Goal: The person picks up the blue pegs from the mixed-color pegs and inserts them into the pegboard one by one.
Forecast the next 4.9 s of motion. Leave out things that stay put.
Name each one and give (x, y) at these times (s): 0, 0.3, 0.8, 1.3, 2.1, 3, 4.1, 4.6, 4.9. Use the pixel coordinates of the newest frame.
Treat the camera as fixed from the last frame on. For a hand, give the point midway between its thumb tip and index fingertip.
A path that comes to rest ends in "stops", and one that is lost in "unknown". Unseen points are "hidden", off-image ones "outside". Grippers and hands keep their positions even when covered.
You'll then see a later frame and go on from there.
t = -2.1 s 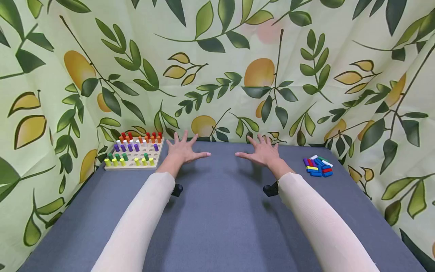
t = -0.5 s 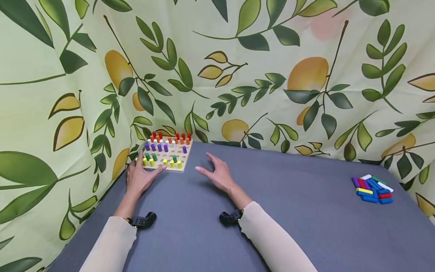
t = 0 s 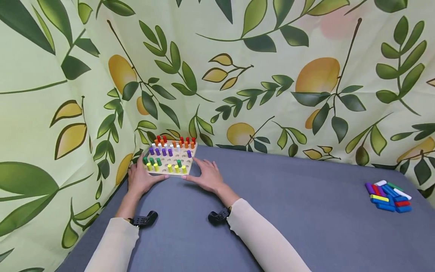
wooden pegboard with colored pegs: (171, 159) (171, 158) (173, 160) (181, 163) (196, 169) (225, 173) (263, 176) (274, 175) (274, 175)
left hand: (153, 165) (154, 166) (156, 167) (161, 173) (176, 180) (206, 184) (246, 186) (258, 185) (257, 183)
right hand: (189, 167) (185, 168) (190, 171) (198, 176) (216, 183) (247, 189) (288, 194) (299, 191) (299, 190)

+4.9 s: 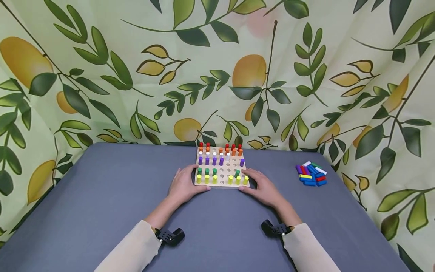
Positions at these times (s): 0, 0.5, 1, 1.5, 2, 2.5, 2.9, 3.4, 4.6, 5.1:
blue peg: (310, 184) (310, 184) (310, 184) (307, 183) (305, 184) (295, 184) (293, 178) (276, 164) (251, 166) (247, 167)
right hand: (243, 179) (268, 174) (305, 177) (312, 182) (307, 183) (296, 183) (295, 179) (278, 165) (255, 163) (251, 164)

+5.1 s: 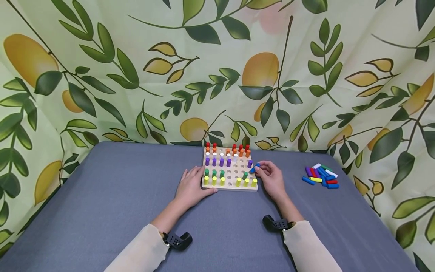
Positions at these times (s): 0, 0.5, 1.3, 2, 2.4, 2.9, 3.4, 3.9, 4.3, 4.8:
blue peg: (309, 181) (309, 181) (309, 181) (309, 181) (309, 181) (309, 180) (309, 179) (303, 177) (295, 175) (291, 173)
right hand: (259, 166) (258, 167) (256, 169) (255, 169) (268, 169) (297, 170) (309, 174) (305, 176) (299, 173) (294, 172)

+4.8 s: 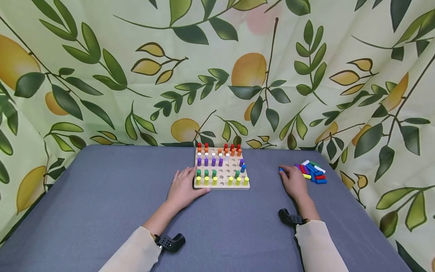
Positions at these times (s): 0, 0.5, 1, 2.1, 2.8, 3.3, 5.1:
blue peg: (281, 170) (282, 169) (276, 162) (249, 159) (242, 161) (240, 164) (236, 168)
right hand: (284, 170) (284, 169) (277, 162) (252, 155) (246, 158) (243, 161) (238, 166)

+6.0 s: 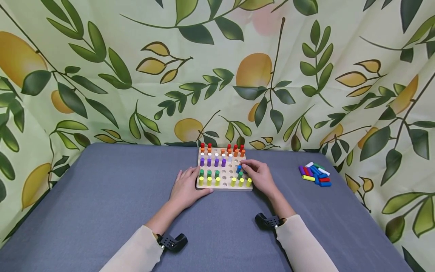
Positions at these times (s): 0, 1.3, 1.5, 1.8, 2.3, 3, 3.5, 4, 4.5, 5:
blue peg: (325, 184) (325, 184) (325, 184) (325, 184) (325, 184) (323, 184) (322, 186) (317, 188) (309, 190) (277, 179)
right hand: (244, 165) (296, 153) (305, 158) (325, 171) (337, 181) (330, 187) (326, 188) (321, 189) (309, 192) (280, 182)

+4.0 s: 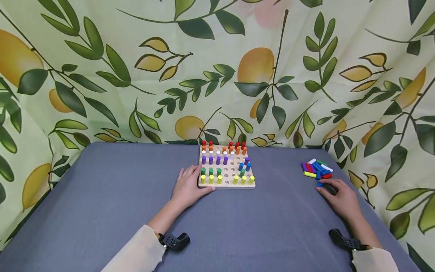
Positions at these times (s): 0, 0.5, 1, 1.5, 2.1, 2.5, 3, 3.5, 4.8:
blue peg: (320, 185) (312, 187) (280, 177) (266, 161) (251, 150) (244, 154) (236, 163) stops
right hand: (324, 186) (312, 189) (283, 180) (271, 158) (257, 145) (247, 147) (237, 157) (233, 163) (233, 166)

